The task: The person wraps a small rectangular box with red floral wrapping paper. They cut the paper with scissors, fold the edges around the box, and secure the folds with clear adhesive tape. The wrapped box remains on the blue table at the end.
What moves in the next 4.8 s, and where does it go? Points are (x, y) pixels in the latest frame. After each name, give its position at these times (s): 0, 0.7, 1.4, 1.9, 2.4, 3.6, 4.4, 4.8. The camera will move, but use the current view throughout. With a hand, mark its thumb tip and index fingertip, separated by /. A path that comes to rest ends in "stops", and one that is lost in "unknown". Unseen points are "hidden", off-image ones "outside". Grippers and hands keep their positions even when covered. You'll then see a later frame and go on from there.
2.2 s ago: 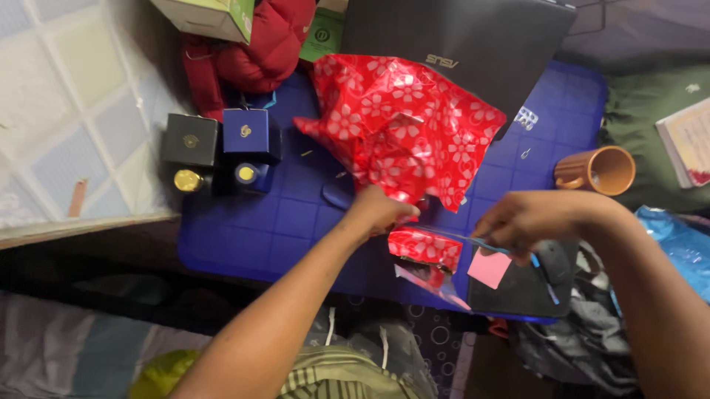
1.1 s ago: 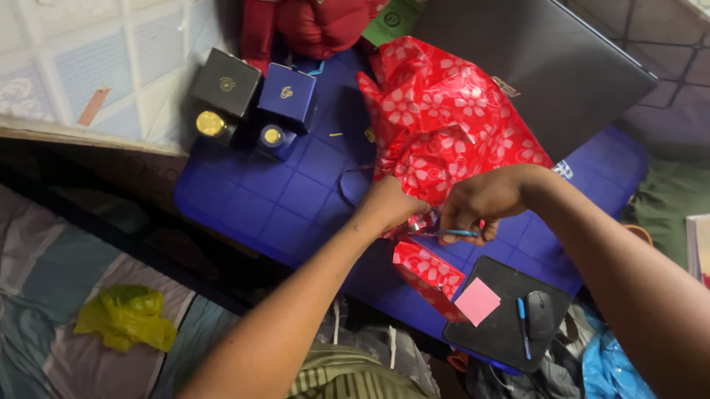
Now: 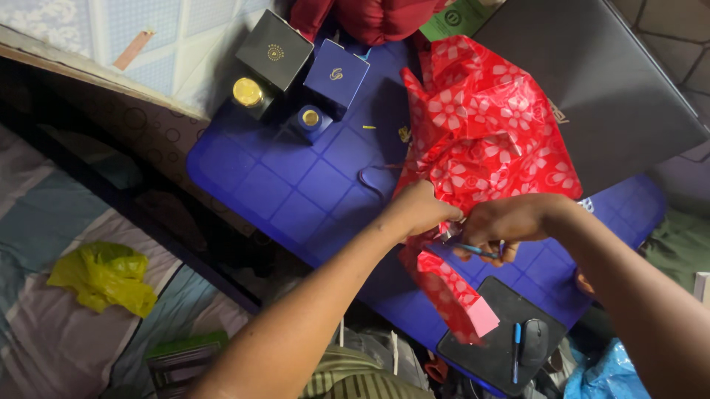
large red floral wrapping paper sheet: (486, 133) (491, 130) (460, 98) (443, 73) outside (528, 134) stops
blue-handled scissors: (459, 246) (451, 243) (496, 239) (498, 269) (498, 271) (547, 313) stops
small box in red floral paper: (448, 290) (448, 290) (448, 290) (448, 290) (448, 290) (440, 290) (430, 296) (436, 301)
left hand: (460, 217)/(445, 222) (456, 210)/(451, 215) (425, 156)/(428, 156) (427, 126)/(429, 115) outside (405, 289)/(418, 253) (377, 279)/(397, 267) (389, 294)/(392, 283)
right hand: (470, 247)/(466, 259) (451, 244)/(454, 256) (504, 255)/(504, 243) (501, 296)/(508, 292) (502, 292)/(503, 291) (445, 307)/(461, 270) (417, 324)/(429, 303) (417, 318)/(430, 321)

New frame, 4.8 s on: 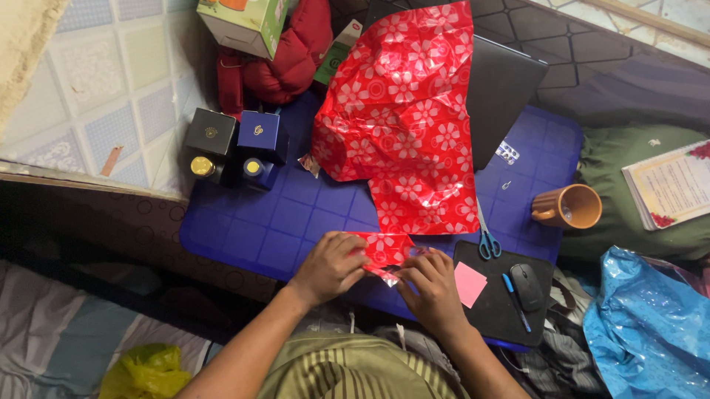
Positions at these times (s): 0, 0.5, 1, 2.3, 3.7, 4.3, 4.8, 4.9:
small box in red floral paper: (384, 252) (390, 249) (388, 248) (389, 247) (378, 243) (397, 250) (407, 257) (409, 257)
left hand: (365, 272)/(363, 262) (373, 256)/(372, 246) (381, 273)/(378, 252) (379, 254)/(374, 238) (337, 222)/(340, 207) (392, 242)/(391, 235) stops
right hand: (393, 281)/(402, 278) (389, 275)/(396, 260) (393, 265)/(404, 256) (398, 245)/(402, 243) (394, 239)/(401, 239) (400, 244)/(401, 241) (477, 251)/(481, 246) (468, 267)/(478, 254)

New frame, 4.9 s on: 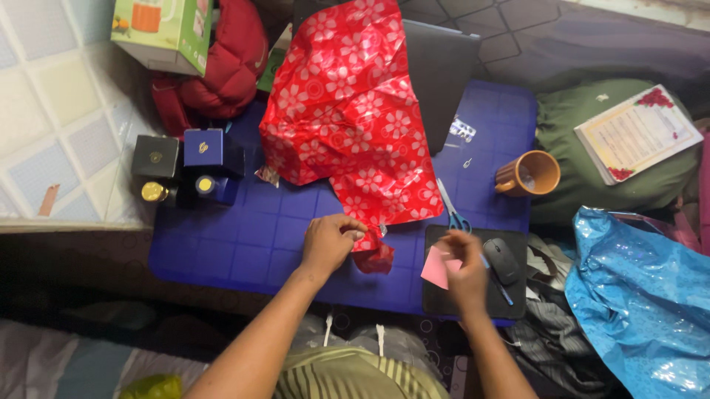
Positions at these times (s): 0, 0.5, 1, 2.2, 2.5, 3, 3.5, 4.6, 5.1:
large red floral wrapping paper sheet: (349, 111) (349, 111) (349, 111) (318, 65) (316, 79) stops
small box in red floral paper: (368, 244) (377, 242) (386, 244) (370, 243) (380, 240) (379, 246) (378, 244) (344, 252) (344, 252)
roll of clear adhesive tape: hidden hidden hidden (403, 179) (396, 179) (430, 197) (403, 207) (364, 211) (368, 210)
left hand: (360, 233)/(361, 228) (361, 238)/(362, 235) (365, 239)/(368, 235) (360, 236)/(363, 232) (360, 235)/(364, 233) (361, 236)/(363, 234) (364, 240)/(364, 236) (346, 194)/(346, 177) (352, 192)/(352, 176)
right hand: (438, 246)/(448, 232) (409, 250)/(412, 242) (447, 239)/(455, 230) (308, 113)/(319, 93) (395, 194)/(399, 172) (426, 213)/(431, 202) (425, 225)/(411, 224) (388, 232)/(375, 221) (398, 202)/(374, 203)

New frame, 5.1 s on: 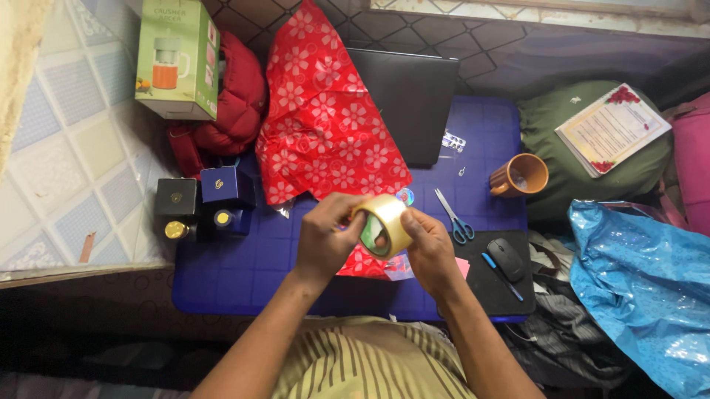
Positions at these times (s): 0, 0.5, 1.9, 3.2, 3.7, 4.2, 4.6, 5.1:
right hand: (407, 217)/(384, 221) (395, 221)/(379, 219) (402, 226)/(383, 217) (409, 219)/(389, 211) (403, 224)/(386, 213) (402, 231)/(384, 214) (406, 223)/(385, 214) (403, 232)/(385, 213)

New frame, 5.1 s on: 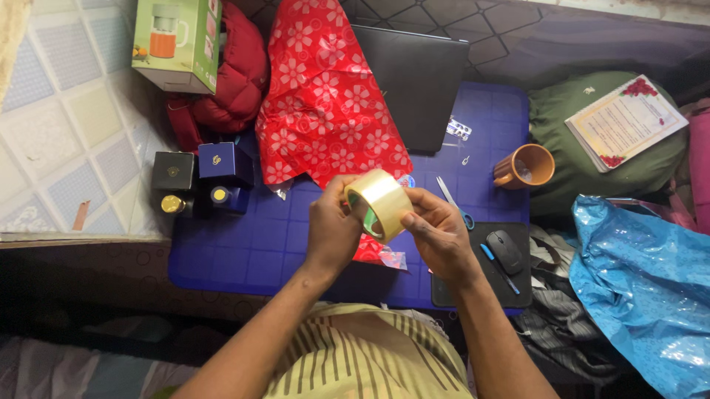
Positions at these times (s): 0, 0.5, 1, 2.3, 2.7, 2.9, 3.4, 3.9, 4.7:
roll of clear adhesive tape: (378, 206) (397, 204) (405, 215) (386, 223) (390, 223) (394, 222) (390, 222) (396, 223) (388, 222)
left hand: (370, 187)/(369, 182) (367, 205)/(382, 176) (377, 203)/(394, 192) (387, 200)/(382, 214) (383, 209)/(385, 221) (367, 201)/(382, 210) (376, 197)/(380, 212) (389, 199)/(390, 216) (383, 192)/(386, 209)
right hand: (407, 217)/(390, 196) (430, 209)/(408, 192) (445, 214)/(416, 203) (409, 200)/(402, 199) (418, 199)/(407, 200) (429, 198)/(412, 195) (420, 194)/(405, 194) (427, 192)/(406, 201) (420, 195)/(399, 197)

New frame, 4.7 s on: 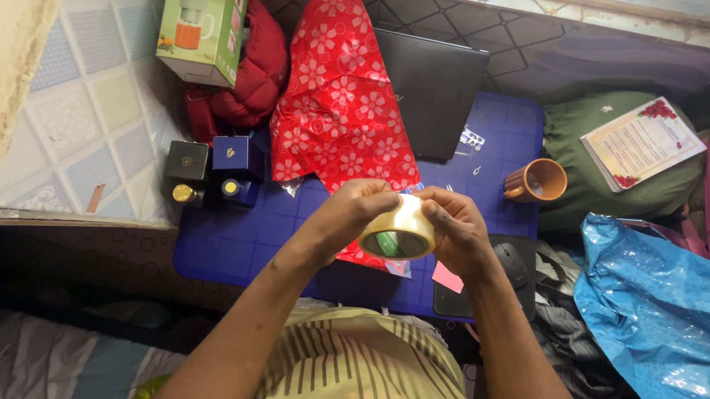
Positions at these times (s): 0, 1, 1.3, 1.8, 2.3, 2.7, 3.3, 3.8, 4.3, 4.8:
roll of clear adhesive tape: (398, 227) (399, 225) (397, 221) (403, 235) (414, 235) (401, 244) (416, 247) (415, 235) (408, 233) (404, 243)
left hand: (396, 196)/(397, 213) (375, 189)/(392, 195) (370, 187)/(388, 192) (399, 203)/(405, 226) (395, 203)/(411, 215) (406, 216)/(411, 231) (405, 221)/(414, 238) (398, 199)/(407, 218) (391, 209)/(402, 220) (411, 214)/(407, 232)
right hand: (433, 202)/(410, 202) (449, 208)/(418, 200) (448, 208)/(422, 199) (434, 205)/(427, 197) (455, 188)/(438, 202) (429, 192)/(422, 201) (446, 187)/(435, 196) (461, 180)/(439, 199) (460, 183)/(435, 197) (446, 188)/(435, 205)

